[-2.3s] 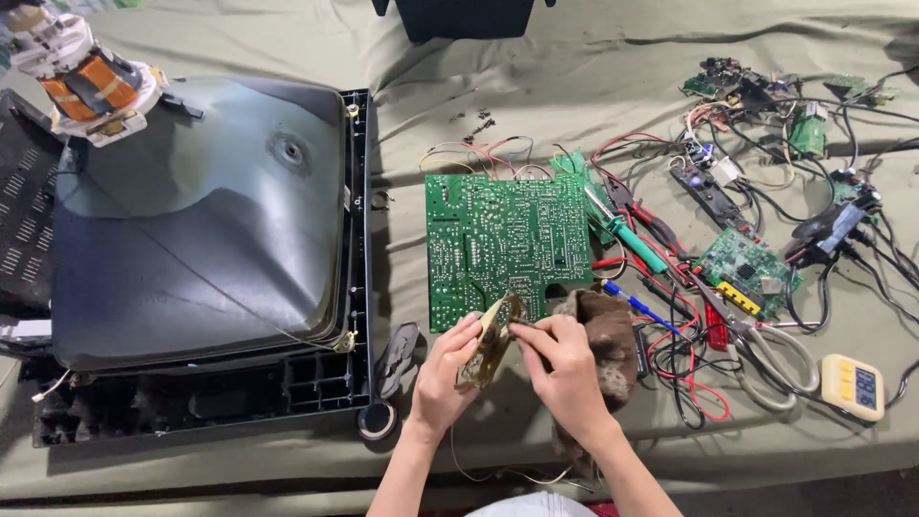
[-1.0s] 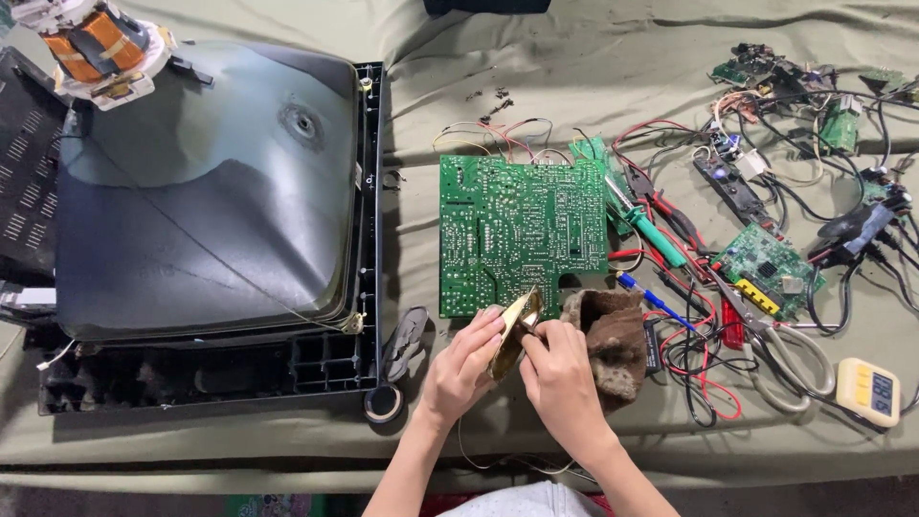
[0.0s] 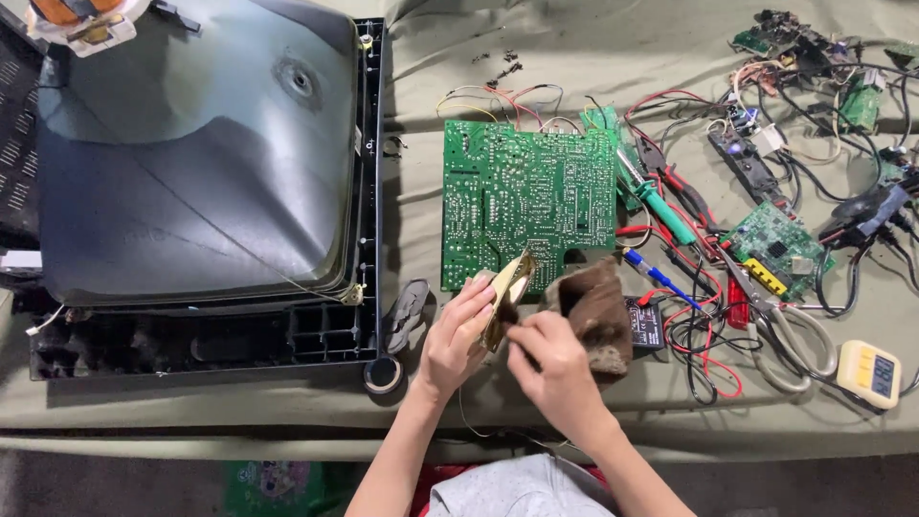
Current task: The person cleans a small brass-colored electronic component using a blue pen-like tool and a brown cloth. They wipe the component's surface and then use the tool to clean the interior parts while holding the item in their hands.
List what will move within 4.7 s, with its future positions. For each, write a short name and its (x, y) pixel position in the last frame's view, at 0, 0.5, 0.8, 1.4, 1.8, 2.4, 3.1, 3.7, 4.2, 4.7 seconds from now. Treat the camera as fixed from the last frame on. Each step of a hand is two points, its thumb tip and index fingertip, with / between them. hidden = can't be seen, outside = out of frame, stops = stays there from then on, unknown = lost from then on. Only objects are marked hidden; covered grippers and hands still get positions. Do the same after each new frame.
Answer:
small brass-colored speaker frame: (508, 299) (506, 305) (505, 303) (510, 304) (512, 305) (507, 309) (513, 312) stops
brown patterned cloth: (593, 316) (571, 320) (575, 320) (578, 318) (578, 318) (577, 309) (576, 304) (583, 304) stops
left hand: (499, 326)/(493, 310) (495, 347)/(484, 315) (499, 350)/(483, 313) (505, 347)/(489, 314) (506, 349)/(489, 317) (508, 350)/(490, 314) (513, 352)/(495, 320) (518, 351)/(499, 322) (510, 352)/(492, 319) (501, 325)/(499, 317)
right hand: (511, 343)/(510, 332) (493, 362)/(479, 346) (500, 355)/(486, 340) (510, 349)/(500, 331) (521, 341)/(511, 325) (546, 337)/(529, 322) (554, 328)/(532, 311) (552, 332)/(531, 327) (565, 338)/(544, 338) (524, 324)/(531, 312)

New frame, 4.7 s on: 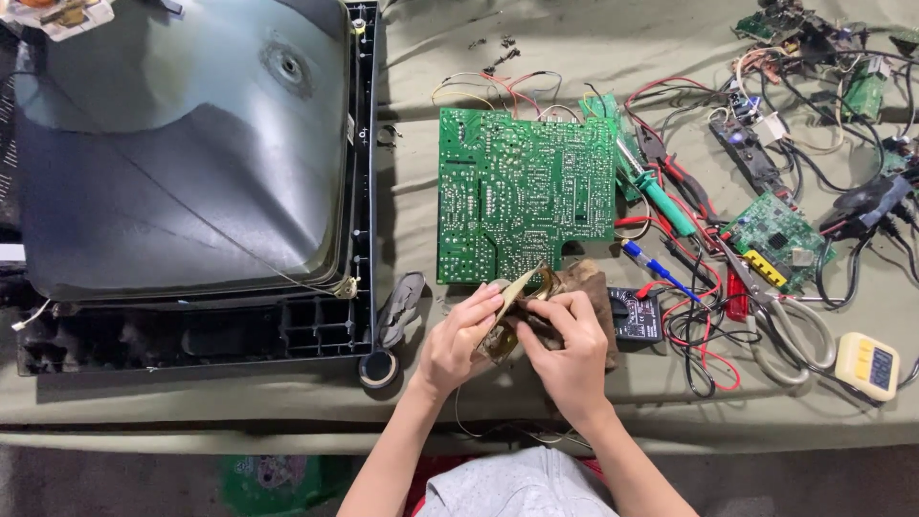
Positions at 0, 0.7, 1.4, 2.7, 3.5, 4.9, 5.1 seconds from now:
small brass-colored speaker frame: (513, 310) (515, 310) (488, 316) (515, 325) (508, 324) (495, 314) (491, 314)
brown patterned cloth: (584, 299) (586, 298) (808, 359) stops
blue pen-like tool: (659, 269) (659, 269) (659, 269) (659, 269) (733, 314) (535, 360) (534, 361)
left hand: (498, 320)/(496, 312) (513, 333)/(499, 313) (494, 349)/(468, 307) (504, 347)/(496, 296) (509, 350)/(488, 306) (481, 328)/(480, 299) (481, 330)/(472, 294)
right hand: (521, 318)/(528, 307) (523, 320)/(528, 308) (773, 239)/(840, 200) (745, 277)/(739, 271) (675, 281)/(691, 292) (494, 339)/(503, 342) (492, 339)/(502, 343)

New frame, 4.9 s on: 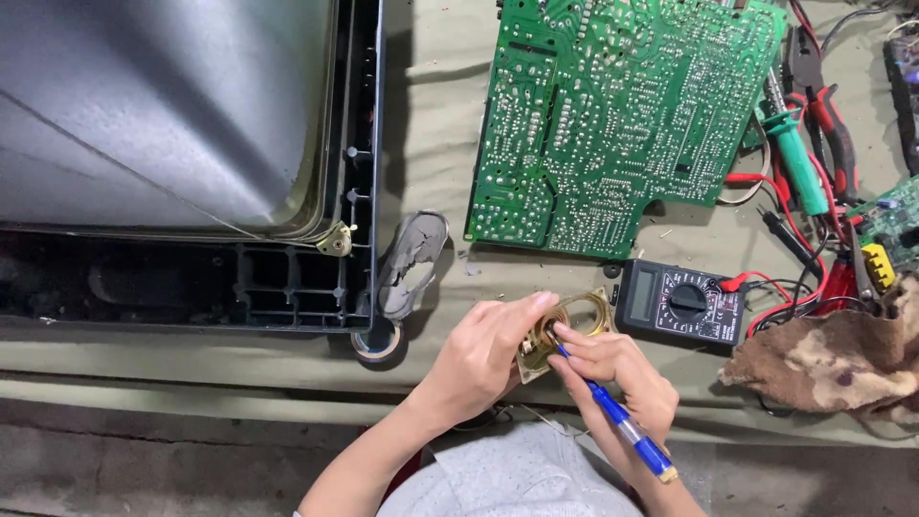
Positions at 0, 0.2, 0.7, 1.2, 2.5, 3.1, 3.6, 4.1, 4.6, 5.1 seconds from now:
small brass-colored speaker frame: (560, 329) (555, 328) (547, 332) (543, 329) (540, 326) (543, 328) (544, 335) (543, 333) (542, 337) (544, 341)
blue pen-like tool: (615, 412) (610, 410) (586, 410) (597, 416) (600, 405) (575, 413) (558, 426) (590, 420) (591, 422) (577, 437)
left hand: (533, 337)/(543, 306) (533, 343)/(533, 298) (545, 355)/(518, 278) (537, 353)/(512, 277) (542, 357)/(514, 278) (543, 357)/(513, 275) (541, 364)/(511, 274) (540, 368)/(501, 271) (539, 368)/(507, 282) (536, 363)/(515, 296)
right hand: (552, 362)/(568, 372) (547, 358)/(563, 371) (539, 361)/(554, 372) (545, 363)/(560, 385) (542, 357)/(553, 366) (531, 363)/(541, 367) (529, 366)/(537, 372) (547, 366)/(559, 368) (533, 372)/(549, 384) (524, 374)/(539, 378)

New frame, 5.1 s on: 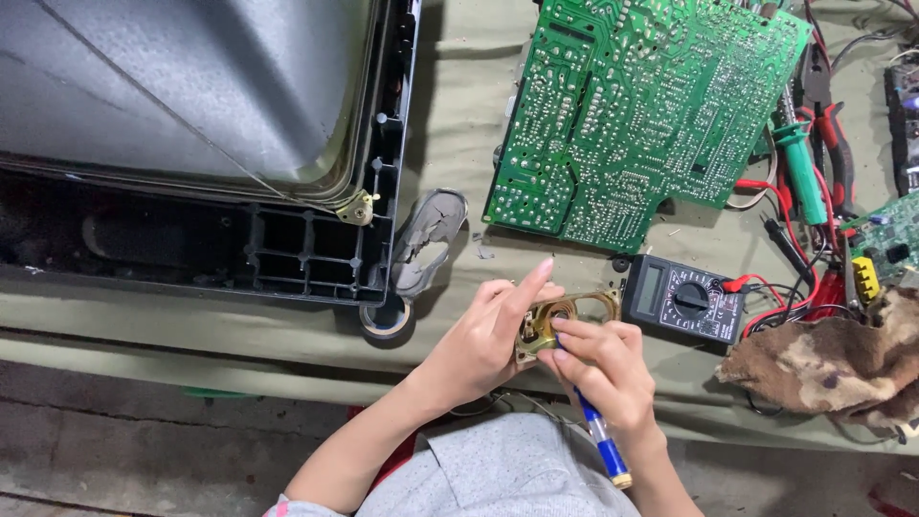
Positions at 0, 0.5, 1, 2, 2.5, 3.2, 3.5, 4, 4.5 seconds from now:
blue pen-like tool: (593, 416) (628, 407) (623, 402) (607, 415) (592, 418) (585, 413) (579, 410) (592, 412) (594, 417)
left hand: (553, 344)/(541, 274) (557, 345)/(534, 262) (537, 322)/(541, 273) (547, 328)/(547, 289) (545, 329)/(547, 290) (535, 321)/(548, 288) (538, 322)/(547, 285) (541, 323)/(545, 284) (550, 335)/(544, 282)
right hand: (540, 354)/(556, 359) (576, 350)/(593, 356) (560, 355)/(576, 367) (552, 363)/(569, 369) (541, 364)/(554, 368) (542, 354)/(558, 361) (545, 351)/(559, 354) (547, 355)/(561, 364) (548, 356)/(561, 371)

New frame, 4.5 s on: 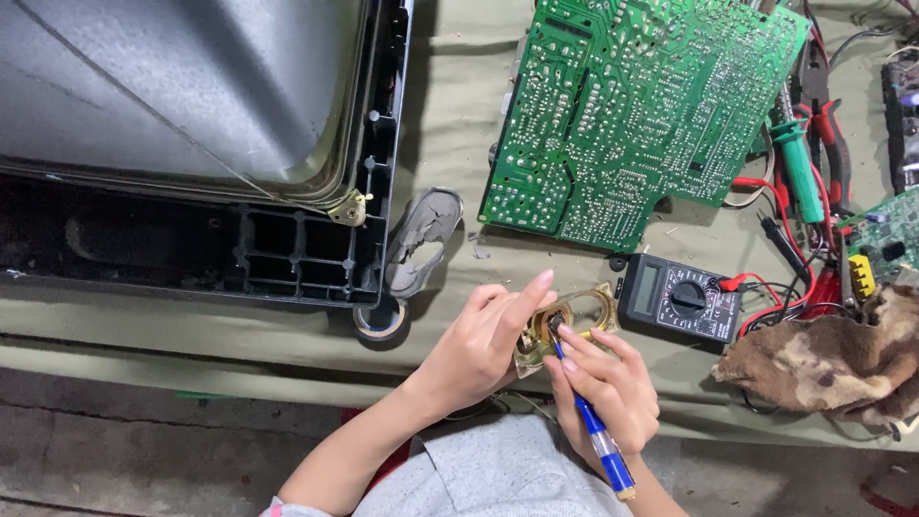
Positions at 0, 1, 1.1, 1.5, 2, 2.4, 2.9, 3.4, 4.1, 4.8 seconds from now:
small brass-colored speaker frame: (561, 323) (565, 328) (565, 328) (566, 329) (564, 328) (557, 318) (563, 308) (578, 289) (576, 288) (578, 296)
blue pen-like tool: (593, 421) (599, 421) (596, 424) (576, 423) (601, 423) (638, 409) (648, 380) (655, 387) (635, 370) (674, 368)
left hand: (548, 337)/(542, 284) (540, 328)/(548, 293) (542, 331)/(550, 294) (536, 328)/(552, 300) (533, 324)/(548, 295) (549, 351)/(522, 245) (543, 325)/(540, 233) (580, 353)/(554, 239) (585, 353)/(556, 228) (581, 359)/(578, 280)
right hand: (546, 358)/(559, 374) (545, 364)/(566, 368) (545, 363)/(565, 369) (543, 356)/(555, 377) (560, 363)/(567, 391) (580, 355)/(600, 363) (582, 328)/(598, 337) (600, 333)/(614, 333) (591, 307)/(603, 319) (607, 313)/(629, 318)

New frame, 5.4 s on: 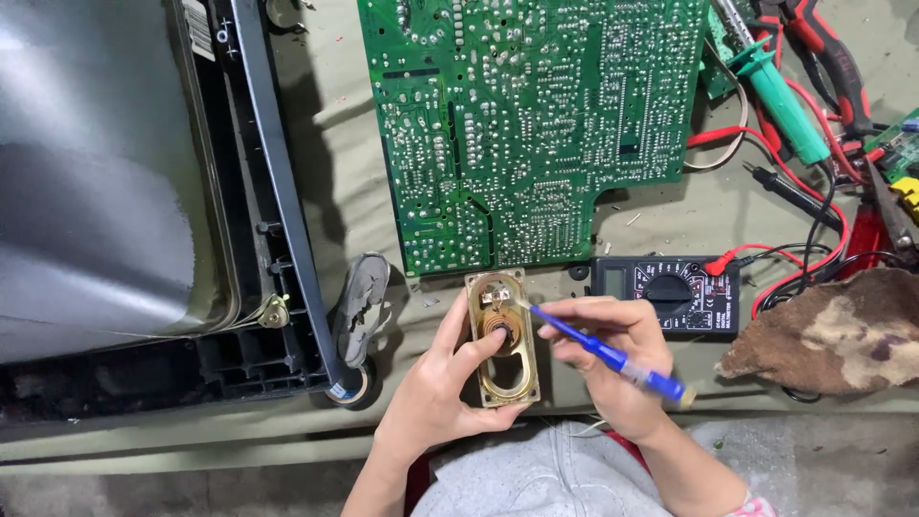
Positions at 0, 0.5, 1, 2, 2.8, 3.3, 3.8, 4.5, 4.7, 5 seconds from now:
blue pen-like tool: (609, 355) (590, 350) (595, 354) (595, 376) stops
right hand: (574, 349)/(579, 318) (547, 348)/(551, 334) (549, 350)/(558, 339) (542, 364)/(553, 352) (544, 361)/(548, 350) stops

